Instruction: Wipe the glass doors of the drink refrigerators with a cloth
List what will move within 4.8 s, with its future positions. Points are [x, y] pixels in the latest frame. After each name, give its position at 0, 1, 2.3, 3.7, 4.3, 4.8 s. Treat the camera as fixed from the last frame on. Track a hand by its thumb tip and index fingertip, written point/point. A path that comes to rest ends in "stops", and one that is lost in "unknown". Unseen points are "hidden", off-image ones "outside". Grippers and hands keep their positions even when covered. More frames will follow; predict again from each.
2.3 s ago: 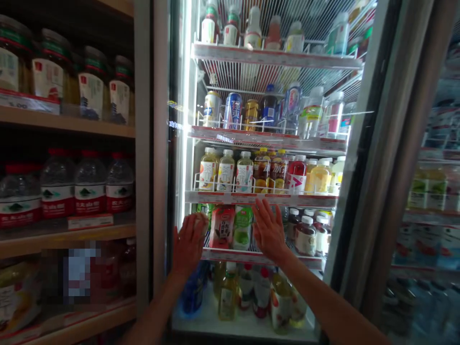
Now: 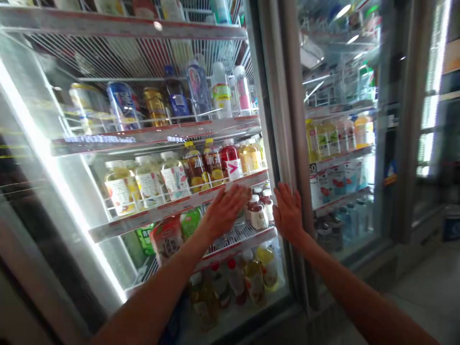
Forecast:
beige cleaning cloth: [240, 193] [243, 147] [223, 110] [65, 108] [2, 104] [23, 84]
left hand: [237, 209]/[249, 196] [243, 167]/[254, 150] [226, 132]/[233, 115] [98, 131]/[85, 106] [52, 115]/[20, 93] [69, 100]/[36, 71]
right hand: [275, 205]/[274, 187] [279, 186]/[281, 166] [264, 153]/[263, 131] [211, 130]/[204, 110] [213, 132]/[206, 110] [222, 126]/[216, 102]

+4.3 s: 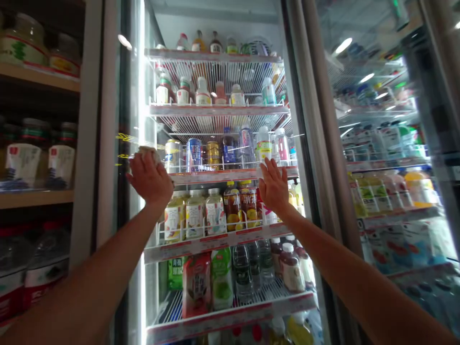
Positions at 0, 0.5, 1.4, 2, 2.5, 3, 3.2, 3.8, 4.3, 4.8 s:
beige cleaning cloth: [148, 157] [160, 146] [190, 131] [244, 135] [277, 149] [236, 155] [226, 166] [144, 162] [137, 184] [147, 222]
left hand: [167, 164]/[156, 150] [177, 155]/[167, 139] [208, 142]/[203, 127] [253, 149]/[254, 135] [279, 161]/[285, 149] [236, 170]/[242, 156] [223, 177]/[229, 165] [163, 176]/[159, 157] [152, 205]/[152, 185] [159, 243]/[156, 224]
right hand: [261, 179]/[258, 163] [270, 176]/[267, 158] [292, 170]/[290, 152] [307, 165]/[305, 148] [315, 167]/[313, 150] [282, 171]/[279, 154] [264, 175]/[258, 158] [249, 183]/[244, 165] [251, 191]/[246, 174] [242, 203]/[237, 184]

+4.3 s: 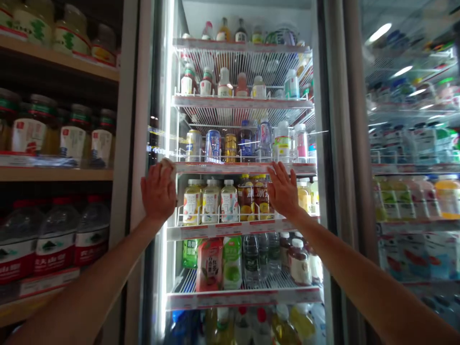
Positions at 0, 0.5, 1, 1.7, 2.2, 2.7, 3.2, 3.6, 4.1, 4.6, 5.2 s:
beige cleaning cloth: [166, 169] [173, 203] [185, 234] [208, 211] [234, 209] [253, 216] [277, 233] [276, 210] [272, 204] [324, 204] [316, 217]
left hand: [177, 188]/[178, 170] [182, 223]/[180, 205] [186, 248]/[191, 232] [211, 233]/[218, 218] [229, 231]/[240, 218] [245, 235]/[260, 225] [263, 242]/[280, 236] [267, 223]/[280, 213] [272, 223]/[270, 200] [248, 232]/[246, 212] [248, 235]/[246, 216]
right hand: [268, 184]/[265, 166] [259, 194]/[257, 176] [260, 209]/[257, 189] [261, 223]/[259, 205] [264, 235]/[261, 216] [284, 240]/[280, 222] [300, 245]/[296, 225] [309, 244]/[307, 225] [275, 227]/[274, 206] [309, 213]/[313, 196] [301, 233]/[306, 215]

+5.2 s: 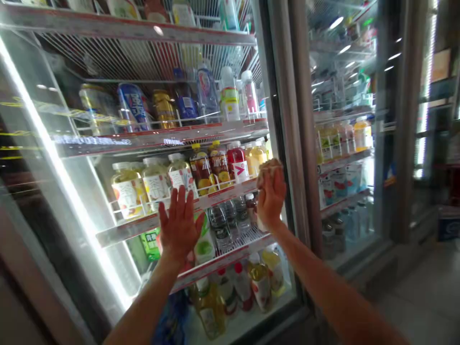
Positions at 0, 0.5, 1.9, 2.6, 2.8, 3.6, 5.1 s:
beige cleaning cloth: [269, 173] [257, 192] [263, 208] [253, 211] [250, 207] [275, 197] [252, 185]
left hand: [204, 211]/[194, 192] [197, 242]/[192, 226] [199, 242]/[191, 228] [199, 243]/[191, 228] [199, 242]/[191, 228] [199, 243]/[191, 228] [194, 229]/[182, 214]
right hand: [257, 193]/[259, 174] [252, 212]/[250, 195] [259, 227]/[257, 211] [254, 227]/[248, 214] [250, 226]/[245, 211] [266, 216]/[264, 201] [257, 204]/[250, 188]

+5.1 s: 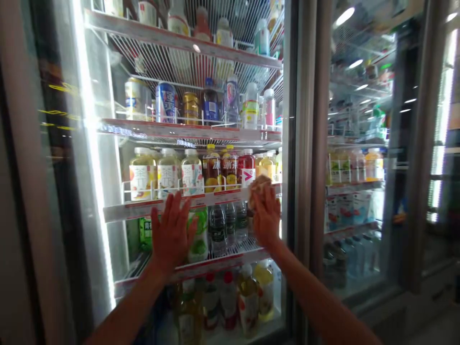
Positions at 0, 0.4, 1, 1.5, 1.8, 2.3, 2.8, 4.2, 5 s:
beige cleaning cloth: [259, 190] [267, 179] [237, 187] [253, 176] [249, 164] [232, 160] [221, 145] [91, 212] [214, 216]
left hand: [197, 220]/[191, 201] [196, 214]/[190, 195] [195, 214]/[190, 195] [194, 215]/[190, 196] [183, 199]/[175, 176] [180, 194]/[171, 170] [179, 194]/[171, 170] [57, 255]/[41, 231] [161, 267]/[156, 242]
right hand: [261, 210]/[257, 192] [261, 201]/[260, 182] [251, 202]/[242, 185] [257, 194]/[251, 175] [254, 185]/[249, 165] [243, 179]/[234, 160] [233, 164]/[221, 147] [121, 229]/[85, 223] [222, 242]/[206, 232]

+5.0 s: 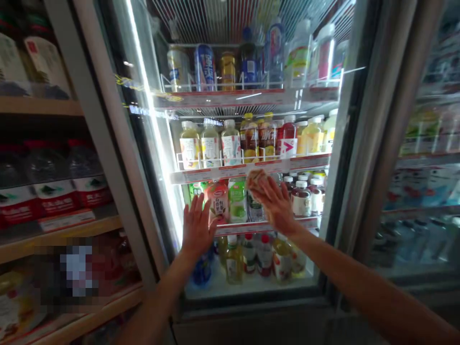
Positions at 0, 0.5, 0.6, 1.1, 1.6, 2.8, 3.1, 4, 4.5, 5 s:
beige cleaning cloth: [257, 182] [270, 199] [263, 216] [266, 212] [294, 208] [290, 210] [289, 207] [259, 209] [270, 207] [326, 189]
left hand: [215, 219]/[211, 200] [238, 218]/[239, 201] [237, 218]/[238, 201] [241, 221]/[237, 203] [243, 221]/[237, 204] stops
right hand: [264, 205]/[250, 196] [275, 215]/[263, 205] [274, 227]/[261, 218] [278, 226]/[268, 214] [291, 224]/[285, 210] [297, 227]/[293, 209] [291, 227]/[287, 209] [271, 225]/[262, 208] [280, 222]/[270, 207] [311, 206]/[314, 189]

